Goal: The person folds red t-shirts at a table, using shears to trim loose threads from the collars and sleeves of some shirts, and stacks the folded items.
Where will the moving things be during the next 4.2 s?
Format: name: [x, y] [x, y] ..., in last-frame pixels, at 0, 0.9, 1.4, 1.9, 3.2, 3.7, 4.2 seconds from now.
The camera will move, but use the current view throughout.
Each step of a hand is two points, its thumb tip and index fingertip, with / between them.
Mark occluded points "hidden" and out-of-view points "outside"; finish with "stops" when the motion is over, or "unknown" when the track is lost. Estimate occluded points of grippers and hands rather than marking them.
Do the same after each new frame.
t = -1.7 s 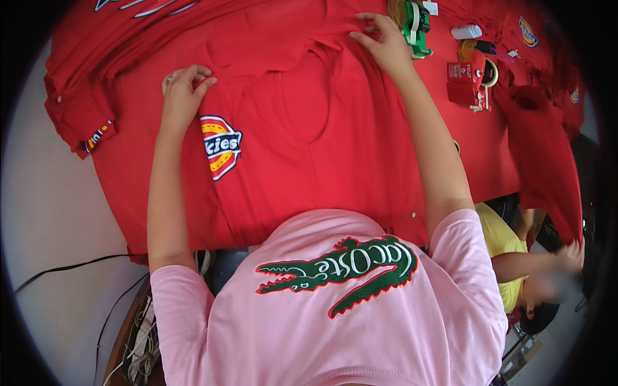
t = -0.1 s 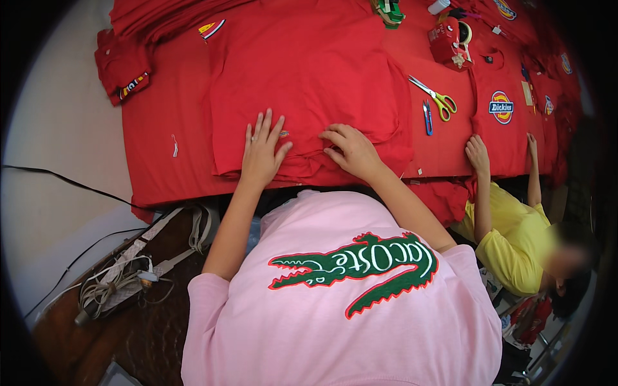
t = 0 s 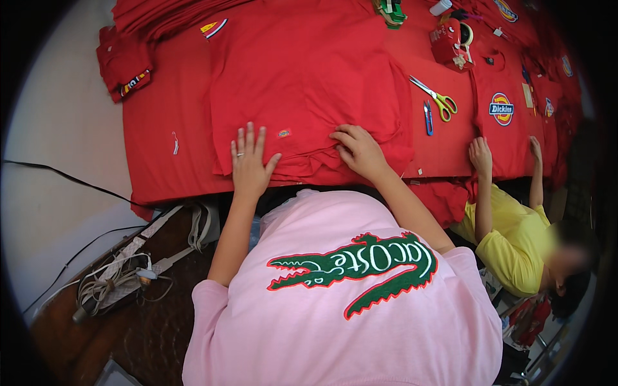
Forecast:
red Dickies tank top: [299, 101] [332, 33] outside hidden [308, 126] [310, 110] [310, 110]
left hand: [280, 154]/[261, 126] [250, 96]/[237, 85] unknown

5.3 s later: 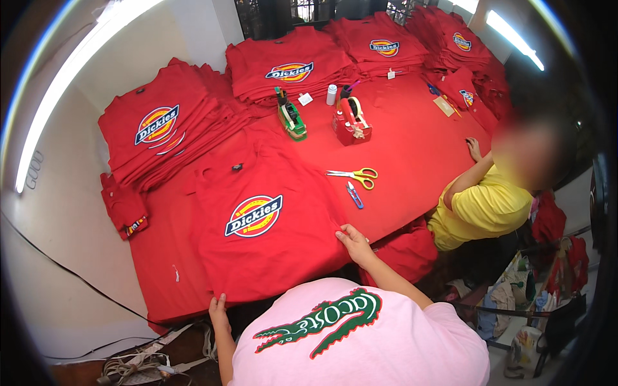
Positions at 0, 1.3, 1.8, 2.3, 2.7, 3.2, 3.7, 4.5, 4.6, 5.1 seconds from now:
red Dickies tank top: [263, 234] [273, 265] [217, 117] [274, 225] [272, 225] [273, 223] [260, 204] [257, 210] [264, 212] [288, 237]
left hand: [224, 295]/[225, 295] [197, 326]/[199, 323] [71, 252]/[82, 226] [255, 327]/[258, 326] [252, 327]/[255, 328] [238, 292]/[234, 290] [200, 244]/[191, 233] [198, 265]/[196, 262] [198, 274]/[195, 270] [209, 328]/[209, 323]
right hand: [336, 236]/[336, 231] [384, 231]/[366, 236] [386, 66]/[372, 44] [377, 277]/[373, 274] [377, 290]/[378, 291] [352, 234]/[357, 232] [334, 189]/[335, 182] [342, 209]/[340, 207] [345, 217]/[343, 215] [374, 284]/[370, 282]

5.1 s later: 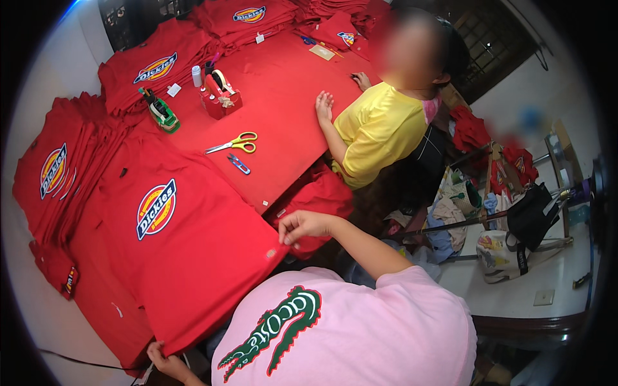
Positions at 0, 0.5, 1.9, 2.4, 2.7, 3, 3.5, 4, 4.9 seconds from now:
red Dickies tank top: [183, 232] [176, 245] [160, 238] [124, 217] [129, 219] [124, 217] [119, 218] [121, 232] [139, 223]
left hand: [167, 354]/[163, 349] [191, 341]/[182, 333] [109, 230]/[122, 229] [59, 214]/[72, 195] [60, 223]/[80, 204] [56, 231]/[75, 208] [76, 211]/[98, 194] [125, 225]/[125, 200] [69, 215]/[72, 205]
right hand: [283, 244]/[280, 243] [269, 237]/[267, 238] [159, 179]/[163, 191] [139, 103]/[126, 123] [140, 106]/[131, 128] [140, 103]/[130, 127] [106, 165]/[114, 159] [127, 217]/[123, 200] [133, 118]/[134, 122]

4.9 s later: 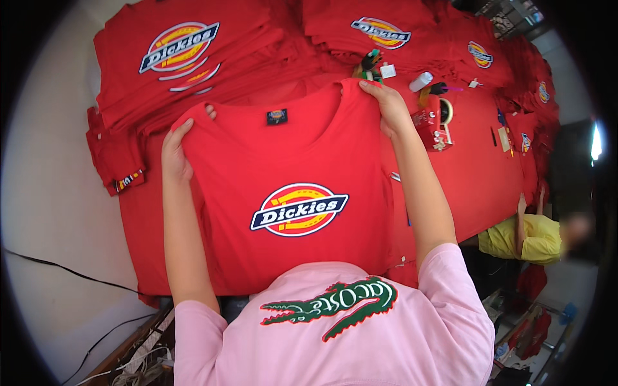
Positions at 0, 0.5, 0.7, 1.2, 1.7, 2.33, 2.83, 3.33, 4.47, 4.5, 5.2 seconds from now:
red Dickies tank top: [297, 207] [297, 211] [298, 214] [298, 214] [302, 216] [293, 208] [299, 216] [259, 39] [290, 215] [291, 220] [293, 224]
left hand: [191, 121]/[201, 108] [209, 146]/[223, 149] [214, 206]/[221, 210] [225, 237]/[219, 233] [213, 234]/[205, 228] [201, 232]/[199, 232] [203, 247]/[199, 241] [110, 212]/[102, 198] [191, 257]/[195, 248] [198, 260]/[201, 252] [245, 172]/[226, 151]
right hand: [364, 83]/[356, 83] [348, 120]/[341, 124] [364, 181]/[362, 181] [374, 210]/[377, 195] [386, 212]/[388, 200] [381, 209]/[385, 196] [378, 225]/[379, 212] [487, 150]/[493, 142] [394, 219]/[392, 210] [390, 225]/[388, 216] [328, 157]/[330, 136]

